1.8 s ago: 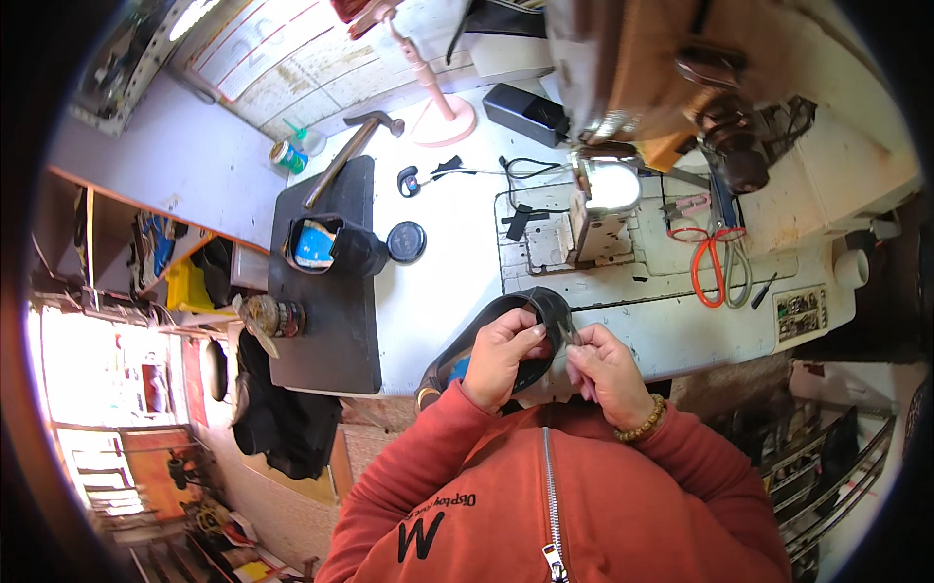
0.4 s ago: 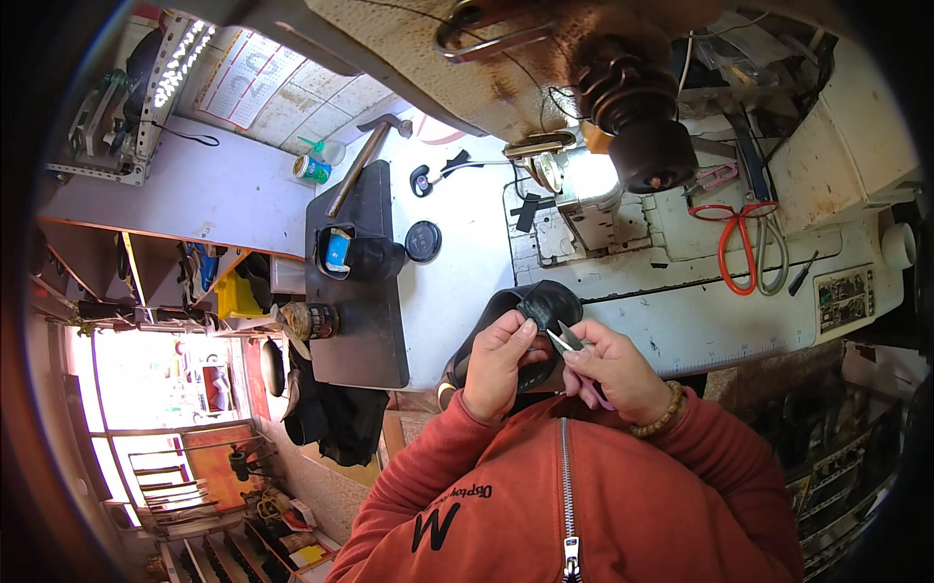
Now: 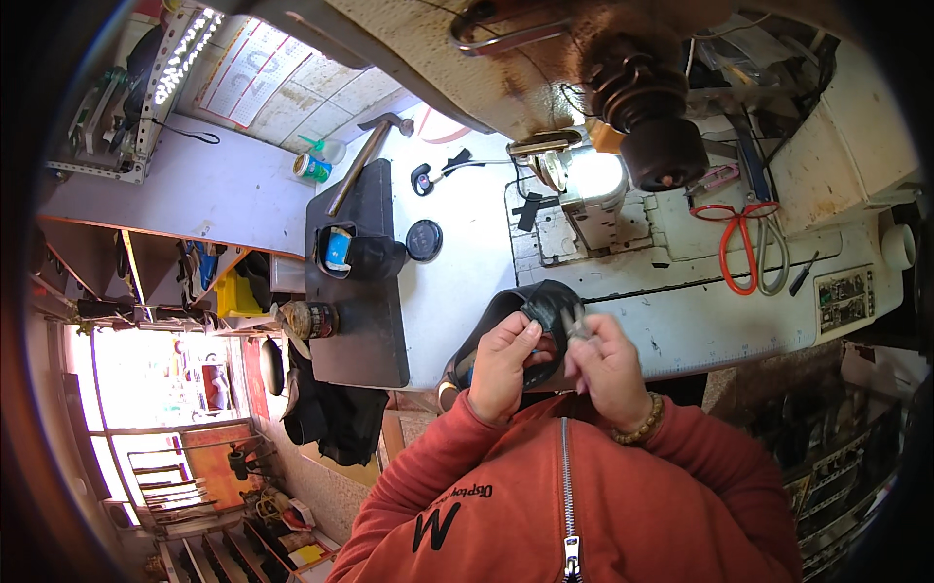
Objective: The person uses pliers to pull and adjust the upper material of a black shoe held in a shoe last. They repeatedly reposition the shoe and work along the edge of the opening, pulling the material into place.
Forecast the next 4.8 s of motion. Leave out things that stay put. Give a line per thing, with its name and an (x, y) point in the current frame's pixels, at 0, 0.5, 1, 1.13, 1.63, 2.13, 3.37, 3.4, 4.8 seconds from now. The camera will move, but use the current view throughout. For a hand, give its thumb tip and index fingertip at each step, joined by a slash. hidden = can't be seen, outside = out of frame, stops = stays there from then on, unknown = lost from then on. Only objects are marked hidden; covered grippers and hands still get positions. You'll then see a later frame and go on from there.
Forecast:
black shoe with blue insole: (496, 321) (497, 322) (498, 322) (494, 322) (494, 323) (497, 323) (495, 325) (495, 325) (487, 347)
small pink-handled snips (pliers): (579, 331) (579, 351) (577, 346) (571, 343) (604, 325) (578, 352) (581, 346) (580, 346) (585, 321)
left hand: (531, 323)/(546, 326) (532, 322)/(546, 325) (531, 324)/(548, 320) (530, 323)/(545, 323) (532, 327)/(548, 329) (531, 327)/(546, 323) (532, 327)/(550, 326) (532, 326)/(550, 326) (553, 328)/(562, 322)
right hand: (575, 338)/(574, 334) (571, 355)/(566, 353) (570, 352)/(566, 350) (567, 352)/(565, 346) (602, 318)/(602, 314) (574, 354)/(567, 349) (572, 352)/(571, 350) (572, 354)/(571, 352) (569, 337)/(581, 324)

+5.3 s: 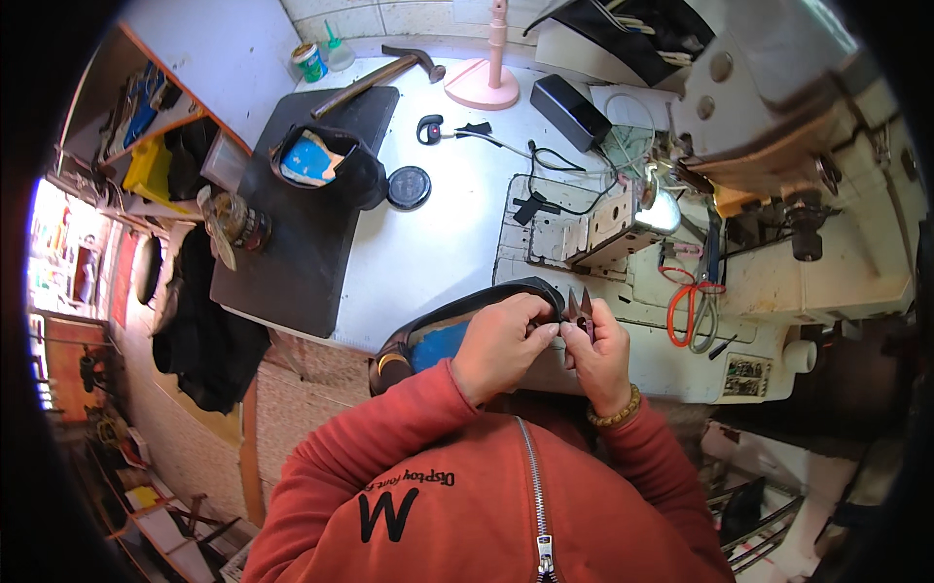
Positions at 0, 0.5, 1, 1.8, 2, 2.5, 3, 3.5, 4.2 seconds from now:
black shoe with blue insole: (455, 329) (467, 333) (471, 333) (473, 332) (477, 331) (483, 334) stops
small pink-handled snips (pliers): (581, 316) (594, 312) (594, 312) (591, 310) (600, 338) (578, 378) stops
left hand: (549, 326)/(546, 315) (555, 319)/(558, 318) (561, 323)/(562, 323) (565, 323)/(564, 328) (566, 329)/(564, 331) stops
right hand: (565, 325)/(569, 320) (575, 317)/(578, 317) (577, 323)/(584, 308) (574, 318)/(584, 313) (603, 322)/(579, 330) (592, 347)/(559, 363) (589, 348)/(563, 366) stops

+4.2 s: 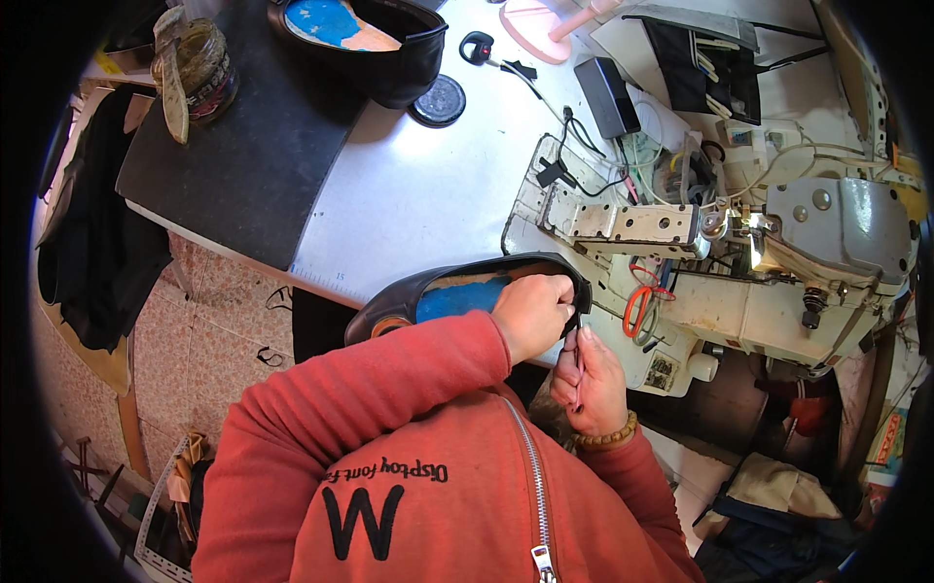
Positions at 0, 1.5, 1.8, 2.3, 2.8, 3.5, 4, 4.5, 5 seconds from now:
small pink-handled snips (pliers): (579, 357) (584, 347) (576, 336) (603, 309) (609, 306) (604, 337) (584, 366) stops
right hand: (590, 328)/(571, 346) (592, 325)/(571, 346) (581, 329)/(569, 341) (584, 314)/(594, 293) (584, 312)/(591, 292) (603, 329)/(593, 323) (599, 339)/(567, 343) (594, 342)/(571, 347) (593, 335)/(586, 351)

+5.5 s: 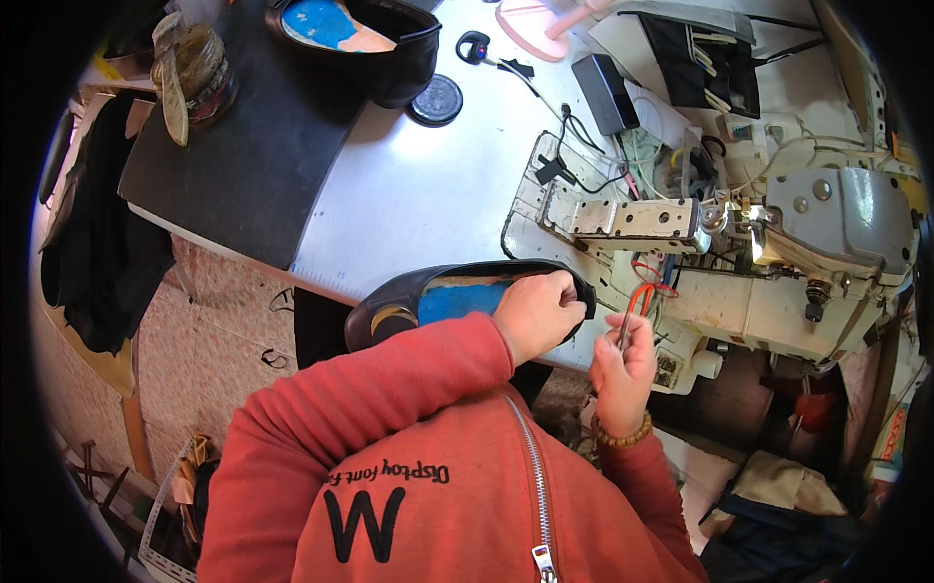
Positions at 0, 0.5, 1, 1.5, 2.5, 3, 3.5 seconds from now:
small pink-handled snips (pliers): (625, 334) (607, 284) (603, 278) (592, 314) (589, 307) stops
left hand: (572, 306)/(564, 305) (567, 288)/(568, 295) (566, 280)/(560, 280) (567, 290)/(564, 287) stops
right hand: (602, 333)/(605, 321) (589, 285)/(593, 274) (581, 289)/(584, 279) (606, 316)/(593, 313) (598, 309)/(596, 313) stops

